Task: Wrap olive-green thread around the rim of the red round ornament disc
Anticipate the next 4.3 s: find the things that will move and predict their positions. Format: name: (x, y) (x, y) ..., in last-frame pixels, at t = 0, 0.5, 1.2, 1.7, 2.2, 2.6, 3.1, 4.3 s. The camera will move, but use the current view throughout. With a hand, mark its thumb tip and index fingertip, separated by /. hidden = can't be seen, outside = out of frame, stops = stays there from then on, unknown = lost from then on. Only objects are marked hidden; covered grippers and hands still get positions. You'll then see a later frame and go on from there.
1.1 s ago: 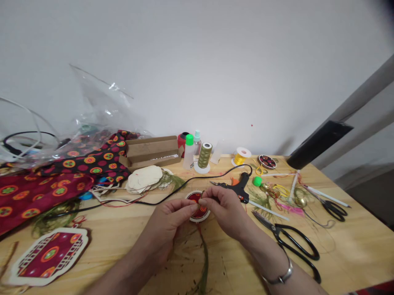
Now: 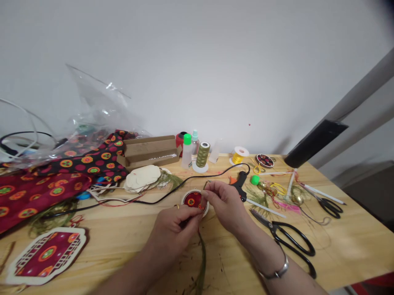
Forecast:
olive-green thread strand: (201, 202) (201, 200) (201, 202) (202, 199) (202, 194) (195, 199) (196, 201) (194, 197)
left hand: (202, 217)/(210, 216) (197, 216)/(205, 212) (199, 220)/(203, 225) (200, 221)/(206, 220) (181, 190)/(187, 181) (192, 198)/(203, 195) (198, 202)/(202, 207) (193, 199)/(195, 201)
right hand: (203, 192)/(205, 200) (204, 191)/(205, 198) (203, 192)/(204, 200) (203, 191)/(207, 199) (202, 193)/(206, 200) (195, 200)/(200, 209) (196, 200)/(198, 204) (202, 197)/(195, 204)

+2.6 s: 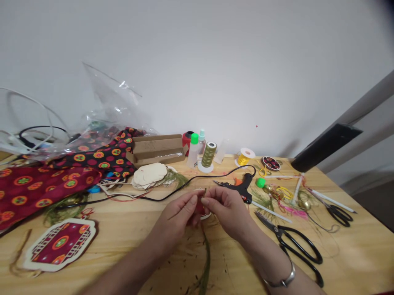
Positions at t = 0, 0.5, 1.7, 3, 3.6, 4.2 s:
left hand: (199, 196)/(209, 194) (204, 201)/(208, 206) (200, 197)/(201, 200) (203, 202)/(205, 207) (204, 204)/(206, 209) (205, 204)/(204, 212)
right hand: (202, 199)/(207, 208) (202, 199)/(204, 203) (208, 197)/(201, 203) (199, 197)/(201, 201) (202, 196)/(201, 205) (204, 200)/(208, 207)

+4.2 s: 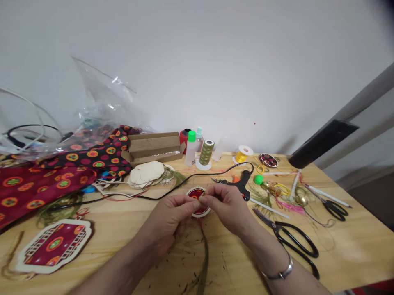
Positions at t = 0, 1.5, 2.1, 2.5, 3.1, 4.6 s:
left hand: (202, 202)/(202, 211) (203, 202)/(204, 208) (196, 198)/(196, 204) (206, 209)/(207, 215) (202, 208)/(208, 213) (203, 203)/(204, 207)
right hand: (202, 199)/(206, 206) (201, 199)/(203, 204) (208, 192)/(206, 197) (207, 194)/(206, 199) (204, 192)/(209, 198) (200, 200)/(202, 205)

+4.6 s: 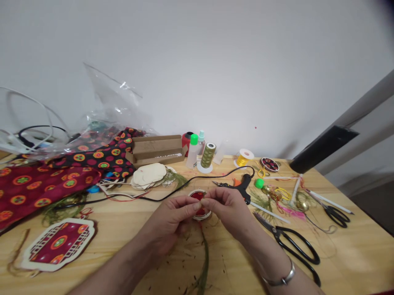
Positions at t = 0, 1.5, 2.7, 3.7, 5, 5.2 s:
olive-green thread strand: (201, 202) (201, 200) (191, 198) (202, 201) stops
left hand: (204, 205)/(205, 208) (201, 203)/(202, 207) (193, 194)/(190, 202) (204, 204)/(208, 206) stops
right hand: (201, 201)/(204, 206) (203, 198)/(199, 202) (186, 253)/(190, 258) (200, 197)/(206, 203) stops

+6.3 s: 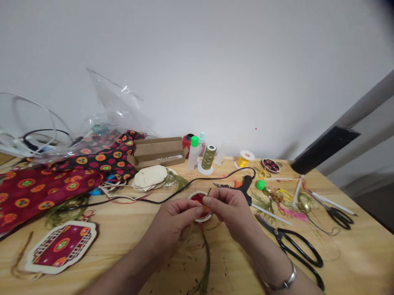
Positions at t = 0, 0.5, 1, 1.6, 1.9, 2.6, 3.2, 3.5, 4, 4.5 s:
left hand: (206, 208)/(210, 213) (204, 204)/(205, 210) (206, 207)/(209, 211) (206, 211)/(210, 213) (210, 223)/(218, 223) (202, 204)/(208, 194) (206, 206)/(208, 206) (206, 209)/(208, 213) stops
right hand: (203, 199)/(209, 206) (203, 201)/(202, 204) (203, 202)/(204, 206) (213, 191)/(214, 197) (212, 191)/(214, 198) (202, 204)/(205, 211) (202, 202)/(205, 205) (203, 205)/(206, 207) (204, 200)/(204, 205) (205, 198)/(207, 205)

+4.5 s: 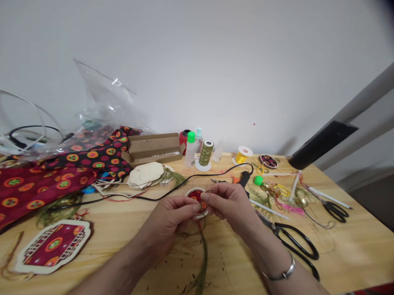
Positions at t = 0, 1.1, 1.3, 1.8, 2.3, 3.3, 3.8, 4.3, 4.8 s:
olive-green thread strand: (201, 202) (199, 198) (193, 196) (183, 206) (191, 206) (201, 202) (201, 200) (200, 201) (197, 200)
left hand: (203, 206)/(206, 210) (201, 201)/(203, 204) (193, 193)/(194, 196) (190, 193)/(183, 203) (201, 204)/(202, 204) (205, 204)/(209, 201) (203, 203)/(207, 205) (203, 203)/(207, 205) (200, 200)/(204, 201)
right hand: (201, 194)/(203, 201) (199, 194)/(197, 196) (197, 201)/(194, 209) (185, 240)/(190, 249) (191, 206)/(194, 198) (200, 197)/(202, 202) (201, 195)/(203, 201) (200, 196)/(202, 203) (197, 200)/(193, 202)

